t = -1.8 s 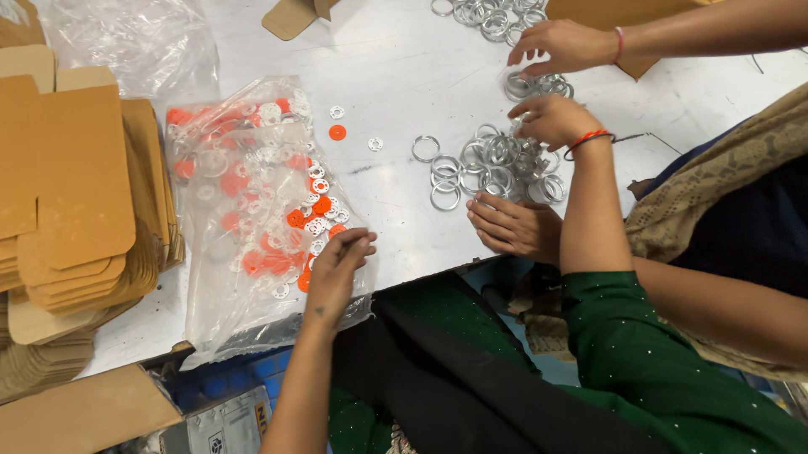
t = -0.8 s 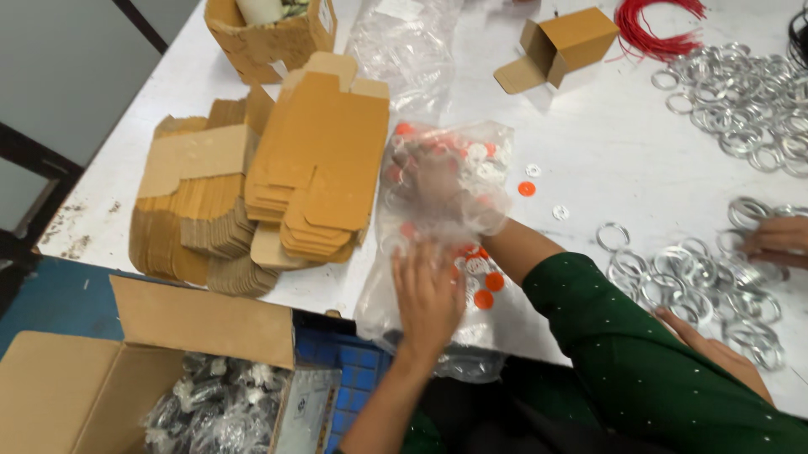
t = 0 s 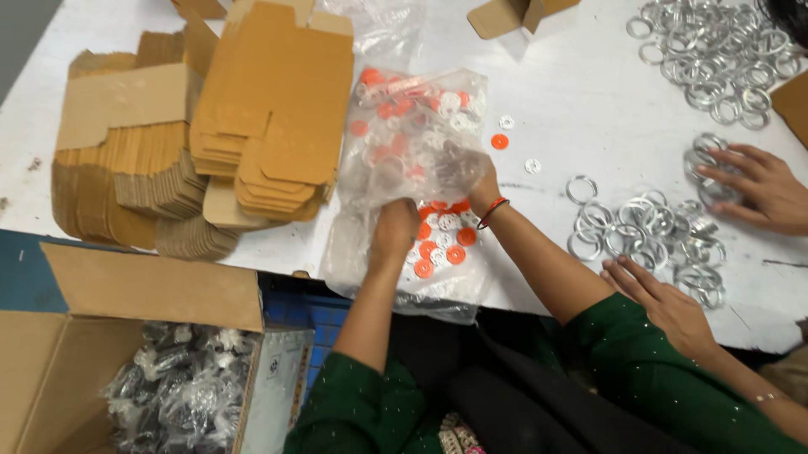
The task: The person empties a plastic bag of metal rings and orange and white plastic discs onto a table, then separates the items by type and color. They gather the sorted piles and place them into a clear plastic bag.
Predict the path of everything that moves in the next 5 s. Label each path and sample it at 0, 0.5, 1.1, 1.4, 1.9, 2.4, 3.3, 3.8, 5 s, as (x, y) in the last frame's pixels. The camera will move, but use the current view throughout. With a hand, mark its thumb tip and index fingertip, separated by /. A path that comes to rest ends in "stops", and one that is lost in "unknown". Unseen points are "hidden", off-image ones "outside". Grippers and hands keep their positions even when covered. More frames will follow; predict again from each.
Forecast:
bunch of metal rings: hidden hidden hidden (436, 181) (509, 210) (684, 202) hidden hidden hidden
left hand: (408, 199)/(406, 203) (385, 189)/(385, 195) (363, 198)/(365, 198) (379, 210)/(372, 200) (522, 248)/(513, 216) (479, 269)/(465, 250) (412, 151)/(404, 135) (399, 131)/(390, 115) (386, 120)/(370, 109)
right hand: (448, 152)/(439, 150) (467, 180)/(458, 187) (633, 282)/(598, 259) (443, 181)/(428, 178) (498, 237)/(513, 208) (670, 215)/(690, 215) (404, 140)/(402, 108) (410, 156)/(407, 120) (392, 120)/(386, 99)

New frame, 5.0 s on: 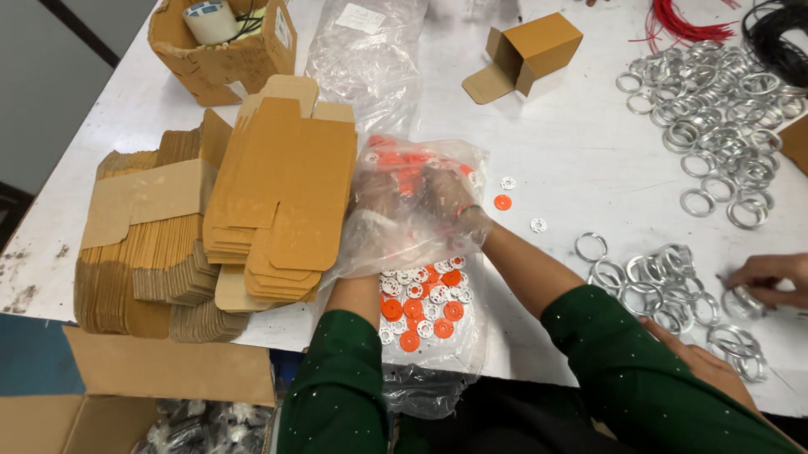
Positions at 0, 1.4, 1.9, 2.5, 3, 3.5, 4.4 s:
clear plastic bag of orange and white discs: (414, 252) (399, 236) (395, 225) (391, 229) (389, 237) (400, 239) (420, 250)
bunch of metal rings: hidden (460, 257) (670, 232) (651, 230) hidden hidden hidden
left hand: (394, 174)/(379, 165) (465, 254)/(457, 260) (382, 258)/(367, 250) (372, 257)/(365, 250) (493, 300)/(484, 273) (399, 248)/(392, 233) (430, 302)/(416, 285)
right hand: (400, 178)/(393, 159) (466, 269)/(456, 247) (679, 242)/(668, 218) (684, 240)/(695, 216) (624, 285)/(603, 260) (581, 247)/(595, 226) (662, 360)/(630, 322)

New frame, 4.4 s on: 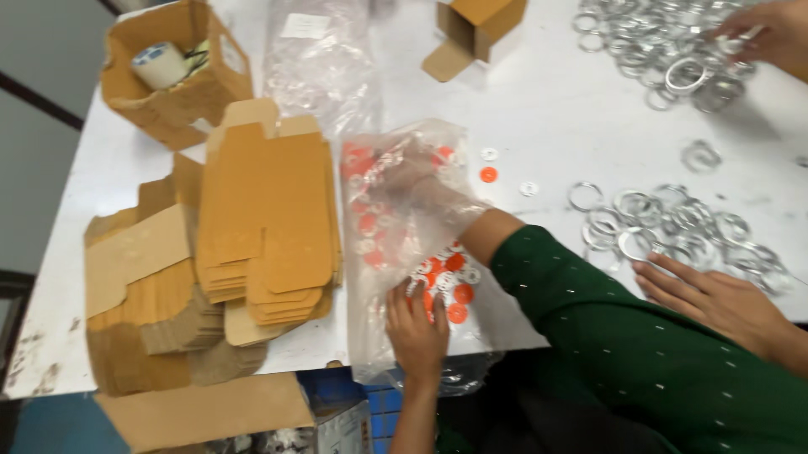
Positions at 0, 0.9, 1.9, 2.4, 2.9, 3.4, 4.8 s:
clear plastic bag of orange and white discs: (417, 246) (413, 250) (404, 232) (396, 231) (395, 252) stops
stack of flat orange-brown cartons: (265, 214) (265, 214) (265, 214) (265, 214) (265, 214) (265, 214) (164, 220)
banded bundle of flat brown cartons: (145, 284) (145, 284) (145, 284) (145, 284) (145, 284) (145, 284) (87, 296)
bunch of metal rings: hidden hidden (421, 180) (446, 223) (531, 241) (626, 182) hidden
left hand: (439, 294)/(421, 281) (452, 297)/(422, 287) (392, 251)/(380, 249) (369, 225)/(372, 225) (495, 254)/(502, 248) (302, 338)/(286, 335) (145, 338)/(76, 347)
right hand: (682, 298)/(642, 268) (380, 198)/(383, 177) (404, 187)/(398, 179) (446, 219)/(434, 219) (553, 238)/(522, 227) (639, 147)/(641, 122) (162, 190)/(208, 194)

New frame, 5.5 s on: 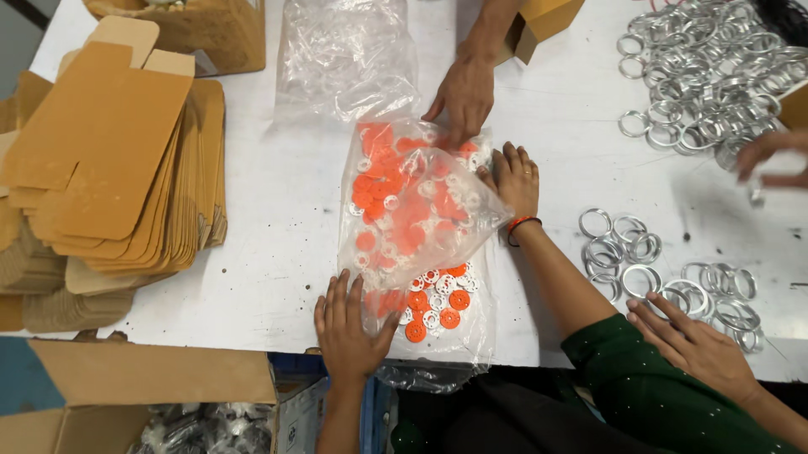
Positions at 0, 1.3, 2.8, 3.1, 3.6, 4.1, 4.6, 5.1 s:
clear plastic bag of orange and white discs: (419, 240) (412, 231) (417, 223) (415, 226) (411, 220) (410, 220) (410, 220) (417, 223)
bunch of metal rings: hidden hidden hidden hidden hidden (547, 242) (617, 240) hidden
left hand: (396, 312)/(358, 278) (362, 304)/(357, 278) (436, 154)/(437, 152) (425, 153)/(427, 150) (420, 158)/(424, 154) (506, 297)/(502, 269) (355, 316)/(304, 272) (429, 368)/(375, 280)
right hand: (483, 174)/(498, 156) (421, 180)/(442, 149) (429, 166)/(443, 141) (429, 165)/(439, 139) (669, 280)/(628, 265) (595, 262)/(589, 245) (608, 258)/(618, 252) (550, 178)/(565, 163)

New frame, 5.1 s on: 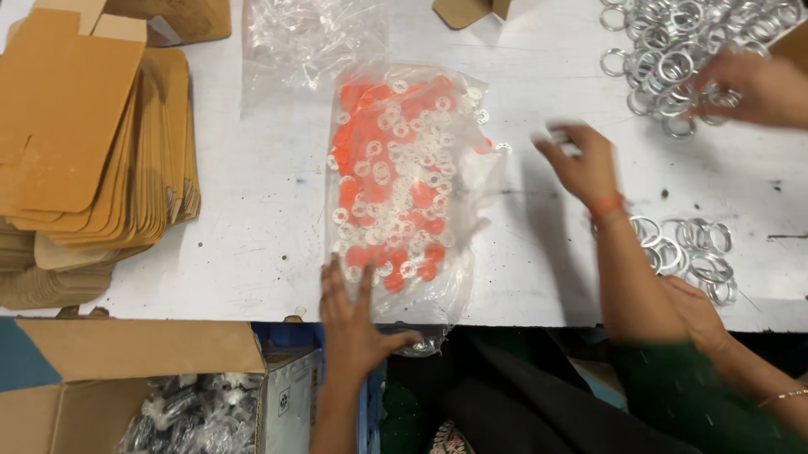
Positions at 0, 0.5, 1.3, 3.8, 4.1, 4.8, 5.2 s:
clear plastic bag of orange and white discs: (404, 195) (391, 150) (372, 107) hidden (280, 107) (321, 83) (335, 92)
left hand: (420, 338)/(364, 254) (413, 238)/(379, 199) (375, 173)/(359, 140) unknown
right hand: (539, 144)/(554, 128) (376, 45)/(385, 44) (418, 73)/(423, 59) (433, 129)/(448, 96) (449, 40)/outside (409, 148)/(433, 115) (401, 154)/(417, 111)

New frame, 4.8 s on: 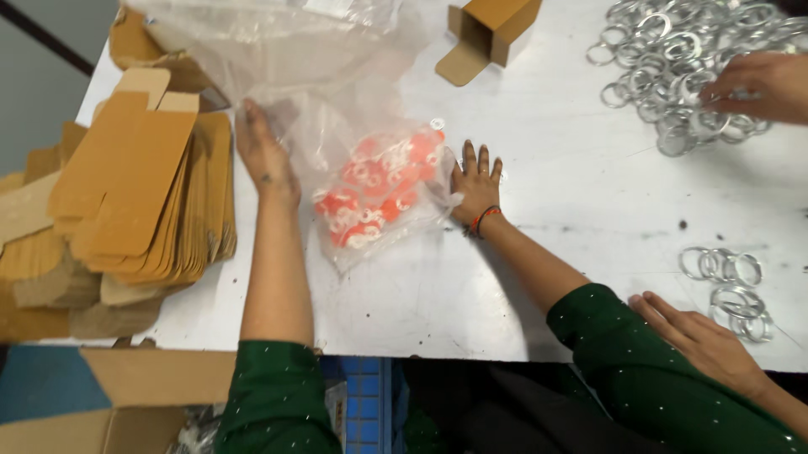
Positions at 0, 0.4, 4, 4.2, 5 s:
clear plastic bag of orange and white discs: (347, 132) (360, 140) (326, 281) (326, 373) (357, 349)
orange plastic disc: hidden hidden hidden (503, 262) (512, 246)
left hand: (248, 103)/(245, 101) (241, 76)/(242, 67) (242, 280)/(247, 252) (308, 374)/(304, 359) (325, 343)/(322, 347)
right hand: (429, 185)/(452, 154) (422, 192)/(436, 151) (343, 223)/(327, 203) (367, 349)/(339, 335) (510, 256)/(512, 247)

